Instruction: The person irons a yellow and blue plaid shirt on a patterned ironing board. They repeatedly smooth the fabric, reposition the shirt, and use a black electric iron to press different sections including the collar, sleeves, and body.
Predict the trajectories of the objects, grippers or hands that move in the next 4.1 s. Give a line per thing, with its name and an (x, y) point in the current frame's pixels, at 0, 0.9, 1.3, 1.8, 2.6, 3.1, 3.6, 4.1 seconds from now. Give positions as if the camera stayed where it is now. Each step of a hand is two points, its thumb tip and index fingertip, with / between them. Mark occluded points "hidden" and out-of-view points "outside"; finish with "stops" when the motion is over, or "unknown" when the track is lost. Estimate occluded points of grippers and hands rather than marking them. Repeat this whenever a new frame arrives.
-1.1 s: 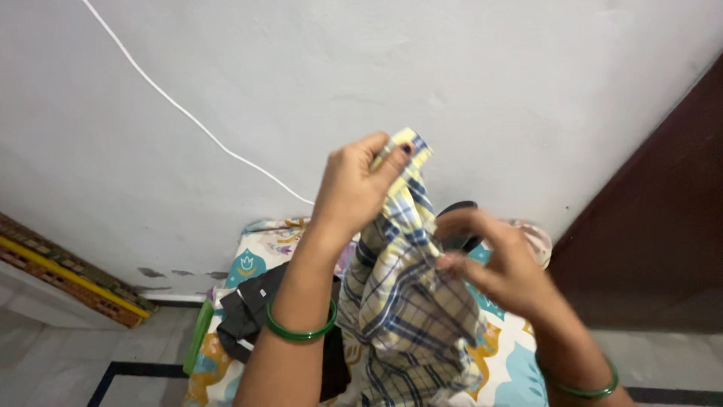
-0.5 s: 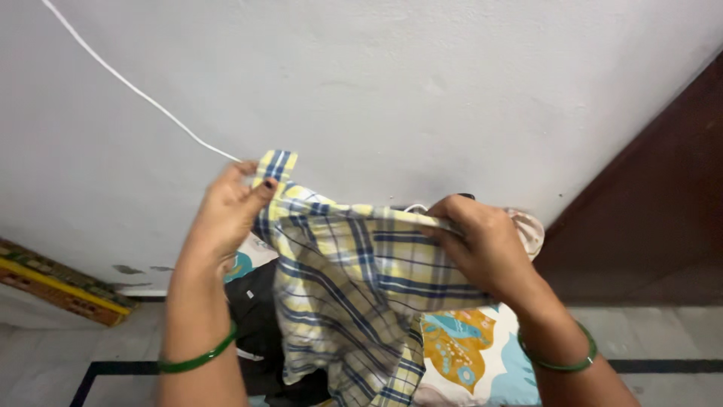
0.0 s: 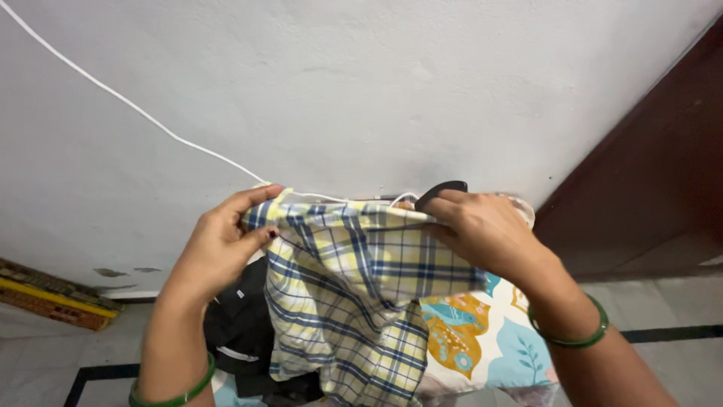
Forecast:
yellow and blue plaid shirt: (356, 283) (329, 205) (331, 261) (341, 273) (340, 264) (329, 270) (331, 259) (339, 264)
left hand: (274, 228)/(278, 194) (269, 259)/(275, 229) (346, 351)/(353, 336) (393, 323)/(390, 304) (378, 302)/(369, 282) (348, 296)/(332, 283) (357, 299)/(353, 281) (413, 336)/(408, 315)
right hand: (429, 230)/(432, 215) (453, 188)/(443, 178) (469, 298)/(453, 296) (400, 321)/(395, 303) (444, 279)/(450, 276) (375, 213)/(384, 208) (386, 278)/(383, 259) (439, 298)/(448, 306)

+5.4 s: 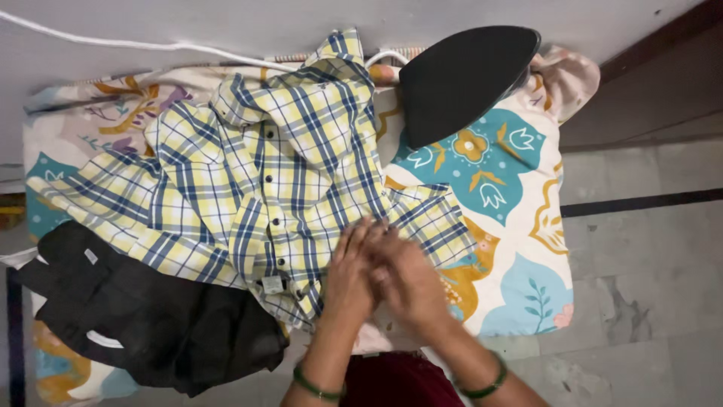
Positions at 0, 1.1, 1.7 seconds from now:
left hand: (384, 256)/(388, 226) (318, 261)/(302, 247) (298, 309)/(295, 308)
right hand: (379, 267)/(380, 241) (456, 206)/(459, 208) (454, 197)/(459, 202)

